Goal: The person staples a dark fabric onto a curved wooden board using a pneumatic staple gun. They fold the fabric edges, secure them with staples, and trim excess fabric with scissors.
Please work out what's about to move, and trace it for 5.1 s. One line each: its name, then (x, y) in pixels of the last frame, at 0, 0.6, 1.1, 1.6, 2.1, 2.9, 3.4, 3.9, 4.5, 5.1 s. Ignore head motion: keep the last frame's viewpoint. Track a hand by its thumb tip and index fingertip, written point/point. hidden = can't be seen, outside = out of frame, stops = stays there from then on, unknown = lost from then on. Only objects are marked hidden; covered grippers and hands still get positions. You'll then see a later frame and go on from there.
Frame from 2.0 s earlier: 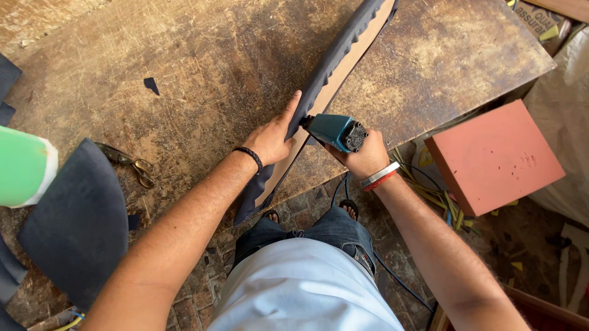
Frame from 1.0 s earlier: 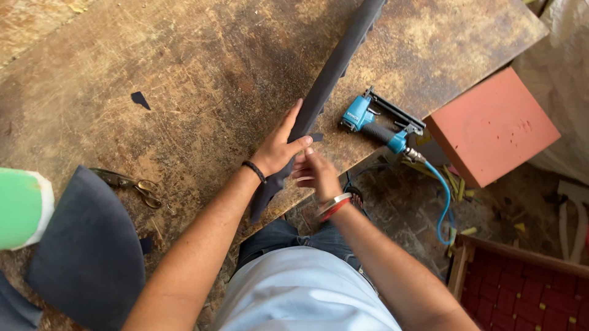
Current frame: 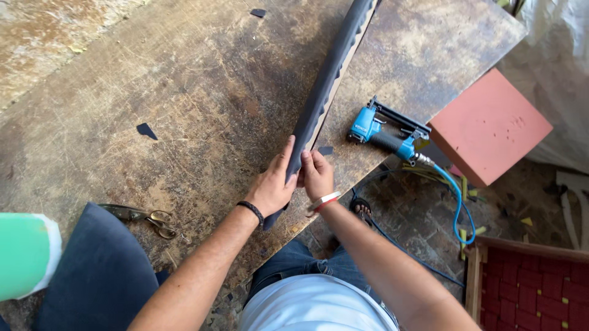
curved wooden board covered in dark fabric: (328, 85) (316, 86) (318, 95) (315, 105) (313, 114) (332, 74) (342, 85) (250, 41) (274, 91) (258, 140)
blue pneumatic staple gun: (387, 131) (357, 135) (330, 157) (320, 182) (323, 199) (376, 104) (385, 92) stops
left hand: (293, 179)/(287, 139) (283, 169)/(275, 128) (286, 170)/(279, 128) (288, 174)/(282, 128) (284, 207)/(278, 156) (280, 205)/(266, 172) (276, 223)/(266, 184) (232, 181)/(221, 179) (245, 133)/(243, 143) (219, 187)/(218, 183)
right hand: (305, 152)/(303, 158) (349, 149)/(353, 135) (325, 172)/(330, 161) (320, 194)/(324, 182) (323, 215)/(326, 200) (382, 119)/(384, 104) (366, 75)/(346, 52) (280, 14)/outside (295, 101)/(299, 111) (274, 167)/(279, 172)

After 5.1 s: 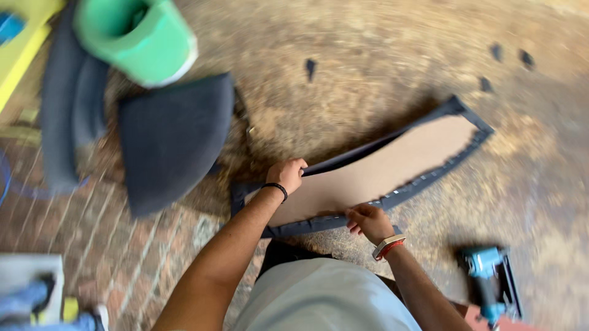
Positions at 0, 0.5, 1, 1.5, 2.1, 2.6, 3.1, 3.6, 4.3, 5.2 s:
curved wooden board covered in dark fabric: (364, 179) (365, 162) (370, 160) (354, 172) (370, 181) (370, 182) (374, 186) (370, 194) (368, 196) (370, 210)
large brass-handled scissors: (244, 118) (244, 118) (242, 100) (279, 126) (325, 226) (321, 220) (333, 228) (385, 229) (386, 216) (424, 213)
left hand: (302, 170)/(304, 166) (275, 201)/(261, 172) (275, 198)/(267, 171) (277, 192)/(259, 167) (287, 173)/(284, 174) (289, 180)/(290, 184) (295, 183)/(291, 183) (341, 171)/(336, 174) (332, 181)/(332, 185) (368, 184)/(369, 187)
right hand: (349, 211)/(347, 214) (244, 152)/(237, 135) (237, 129)/(242, 94) (277, 138)/(289, 146) (337, 241)/(349, 262) (328, 234)/(352, 250) (344, 239)/(366, 257) (396, 241)/(411, 267) (394, 234)/(417, 248) (430, 226)/(457, 252)

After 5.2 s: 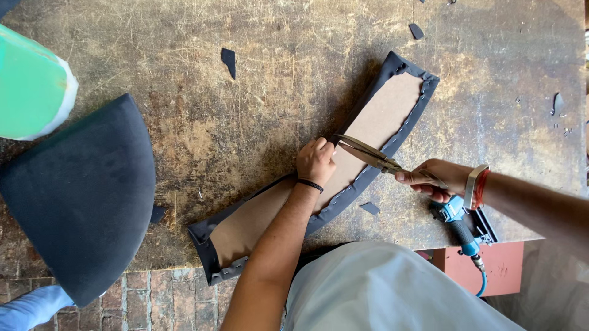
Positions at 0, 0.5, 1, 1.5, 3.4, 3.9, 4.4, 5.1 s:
curved wooden board covered in dark fabric: (336, 177) (331, 179) (333, 186) (333, 186) (317, 169) (319, 178) (321, 178) (328, 169)
large brass-handled scissors: (388, 165) (405, 162) (413, 141) (416, 137) (329, 83) stops
left hand: (326, 150)/(328, 154) (335, 145)/(326, 136) (345, 118)/(341, 122) (349, 125)/(348, 129) unknown
right hand: (397, 175)/(427, 190) (410, 180)/(441, 195) (413, 161)/(440, 179) (416, 168)/(441, 176) (306, 196)/(307, 190) (309, 213)/(311, 208) (332, 228)/(334, 223) (383, 276)/(378, 259)

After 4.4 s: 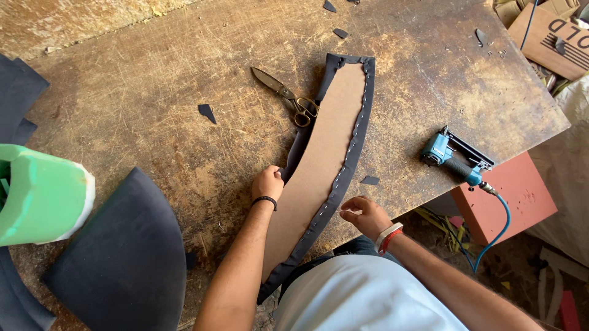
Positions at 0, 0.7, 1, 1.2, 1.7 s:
curved wooden board covered in dark fabric: (315, 175) (314, 161) stops
left hand: (279, 170)/(278, 169) (278, 190)/(257, 180) (283, 206)/(256, 190) (287, 207)/(259, 188) (294, 205)/(265, 186)
right hand: (343, 214)/(344, 210) (414, 244)/(402, 232) (411, 257)/(400, 236) (411, 277)/(400, 256) (412, 292)/(406, 279)

